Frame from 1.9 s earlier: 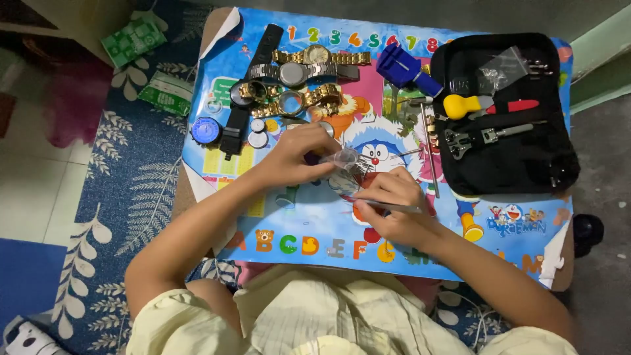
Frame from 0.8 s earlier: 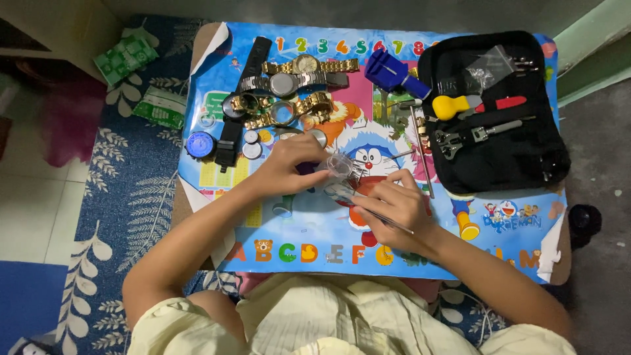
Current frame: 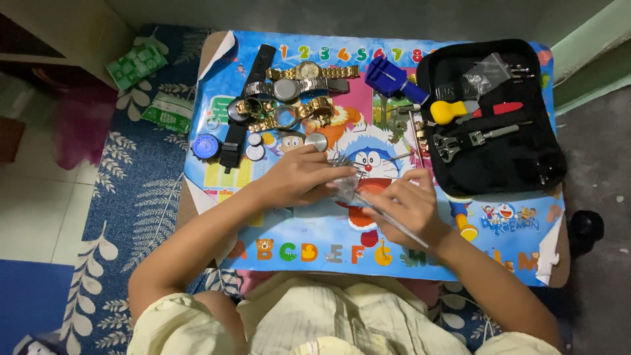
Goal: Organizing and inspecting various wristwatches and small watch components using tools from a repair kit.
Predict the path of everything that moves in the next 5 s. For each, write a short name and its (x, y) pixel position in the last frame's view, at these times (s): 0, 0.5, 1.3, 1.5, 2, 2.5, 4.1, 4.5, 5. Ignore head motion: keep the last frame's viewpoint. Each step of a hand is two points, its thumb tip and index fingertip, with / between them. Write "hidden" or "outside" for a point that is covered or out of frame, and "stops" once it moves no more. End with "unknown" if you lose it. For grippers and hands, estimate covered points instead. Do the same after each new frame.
metal tweezers: (391, 220) (393, 203) (403, 204) (397, 210) (384, 212) (387, 206) hidden hidden (454, 174)
small clear plastic vial: (344, 183) (336, 169) (334, 172) (339, 179) (342, 191) (346, 195) (342, 176) (342, 173) (343, 180)
left hand: (337, 181)/(354, 166) (334, 179)/(334, 171) (340, 184)/(332, 177) (343, 189)/(338, 185) (344, 197)/(342, 194) (346, 193)/(344, 193) (345, 180)/(344, 179) (340, 184)/(333, 183) (343, 190)/(333, 186)
right hand: (365, 208)/(361, 192) (366, 197)/(367, 197) (376, 192)/(364, 180) (376, 201)/(364, 186) (356, 205)/(350, 194) (358, 200)/(351, 191) unknown

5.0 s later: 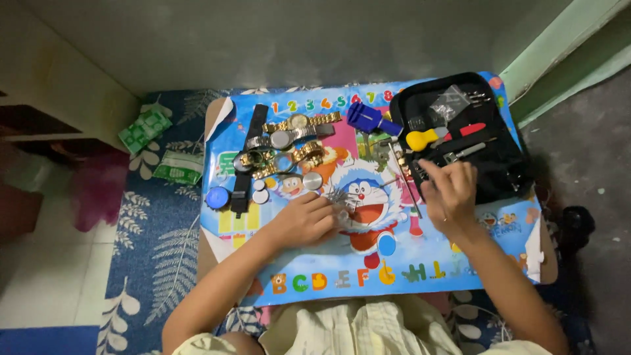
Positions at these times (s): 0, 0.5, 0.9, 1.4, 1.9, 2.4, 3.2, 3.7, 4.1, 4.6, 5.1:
metal tweezers: (436, 197) (429, 193) (416, 208) (381, 221) (385, 221) (412, 242) (389, 256) hidden hidden hidden hidden
small clear plastic vial: (340, 216) (347, 223) (339, 233) (336, 226) (338, 224) (342, 225) (354, 225) (355, 233) (353, 232) stops
left hand: (341, 225)/(332, 222) (346, 230)/(344, 230) (338, 238)/(330, 238) (337, 230)/(334, 231) (339, 231)/(337, 230) (347, 231)/(348, 230) (352, 226)/(349, 215) (350, 225)/(348, 224) (350, 220)/(344, 221) (345, 222)/(344, 222) (343, 218)/(338, 220)
right hand: (424, 185)/(419, 166) (400, 191)/(397, 173) (388, 201)/(393, 173) (364, 212)/(363, 190) (365, 211)/(358, 192) (382, 228)/(376, 217) (362, 246)/(353, 237) (361, 242)/(355, 232) (361, 240)/(357, 230) (364, 247)/(360, 234) (364, 246)/(358, 230)

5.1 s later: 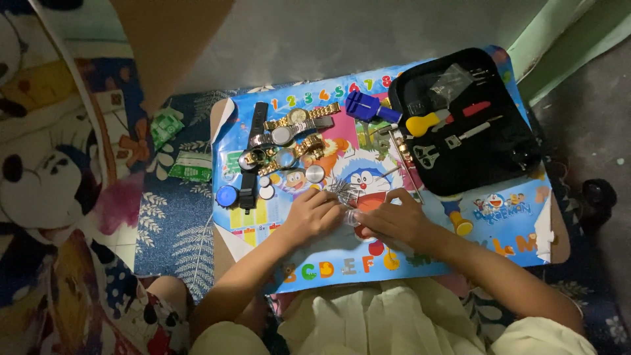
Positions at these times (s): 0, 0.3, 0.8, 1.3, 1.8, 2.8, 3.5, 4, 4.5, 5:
metal tweezers: hidden hidden hidden (403, 217) (399, 231) (404, 217) (388, 193) (385, 186) (389, 196) (401, 233)
small clear plastic vial: (351, 217) (350, 216) (350, 216) (342, 214) (310, 186) (323, 183) (316, 186) (311, 180) (311, 182) (335, 213)
left hand: (343, 207)/(339, 210) (343, 206)/(339, 209) (343, 208)/(339, 209) (335, 205)/(339, 205) (312, 180)/(319, 193) (330, 186)/(335, 183) (319, 190)/(327, 189) (315, 183)/(310, 178) (321, 189)/(312, 184) (346, 224)/(333, 209)
right hand: (365, 233)/(358, 218) (365, 230)/(357, 218) (367, 229)/(363, 220) (382, 217)/(373, 208) (384, 239)/(371, 213) (379, 224)/(373, 212) (368, 196)/(361, 186) (365, 183)/(368, 187) (373, 184)/(386, 200) (378, 223)/(372, 218)

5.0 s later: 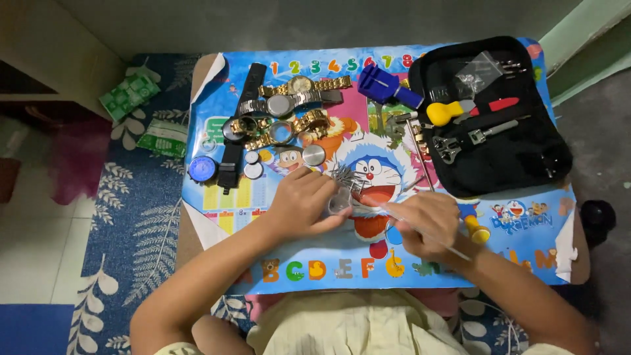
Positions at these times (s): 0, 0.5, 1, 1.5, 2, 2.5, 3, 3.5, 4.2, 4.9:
metal tweezers: (422, 232) (411, 215) (392, 180) (393, 190) (404, 229) (420, 193) (395, 185) (399, 187) (390, 188) (406, 215)
right hand: (396, 217)/(385, 211) (395, 216)/(375, 202) (373, 174)/(378, 182) (372, 177)/(372, 182) (379, 221)/(370, 214) (395, 184)/(384, 188) (374, 177)/(377, 184) (377, 178)/(379, 185) (372, 178)/(371, 182) (391, 217)/(374, 201)

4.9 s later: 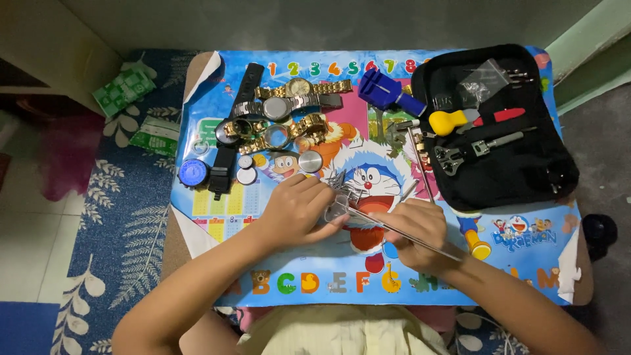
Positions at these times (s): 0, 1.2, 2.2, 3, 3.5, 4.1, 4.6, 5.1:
metal tweezers: (404, 234) (396, 193) (431, 201) (434, 197) (413, 120) (414, 110) (418, 110) (404, 167)
right hand: (388, 235)/(370, 216) (377, 183)/(371, 188) (410, 187)/(389, 189) (414, 185)/(402, 205) (392, 116)/(408, 130) (396, 109)/(407, 129) (400, 112)/(408, 139) (382, 153)/(401, 174)

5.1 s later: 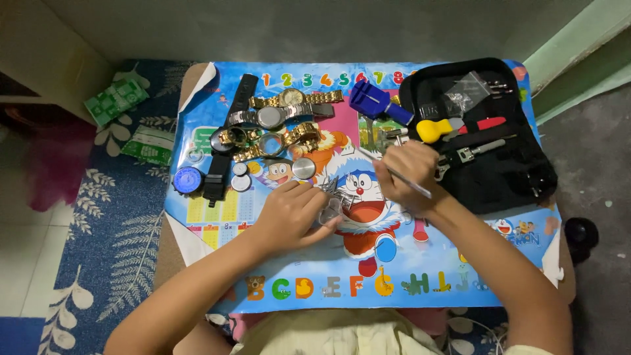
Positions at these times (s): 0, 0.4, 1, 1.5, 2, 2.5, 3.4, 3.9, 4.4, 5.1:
metal tweezers: (395, 173) (407, 183) (402, 204) (427, 159) (386, 195) (410, 175) (392, 161) (400, 146) (414, 144) (408, 148)
small clear plastic vial: (330, 211) (331, 208) (328, 202) (326, 203) (320, 205) (316, 202) (308, 199) (317, 209) (321, 209) (323, 209)
left hand: (340, 222)/(326, 207) (341, 218)/(325, 204) (339, 212)/(322, 201) (338, 214)/(321, 202) (332, 213)/(318, 202) (326, 205)/(319, 195) (321, 203)/(315, 190) (328, 215)/(321, 200) stops
right hand: (374, 159)/(393, 179) (384, 170)/(393, 197) (377, 193)/(381, 225) (408, 146)/(406, 180) (371, 188)/(362, 222) (391, 164)/(375, 186) (403, 170)/(398, 161) (398, 137)/(391, 142) (394, 129)/(393, 132) (390, 137)/(383, 136)

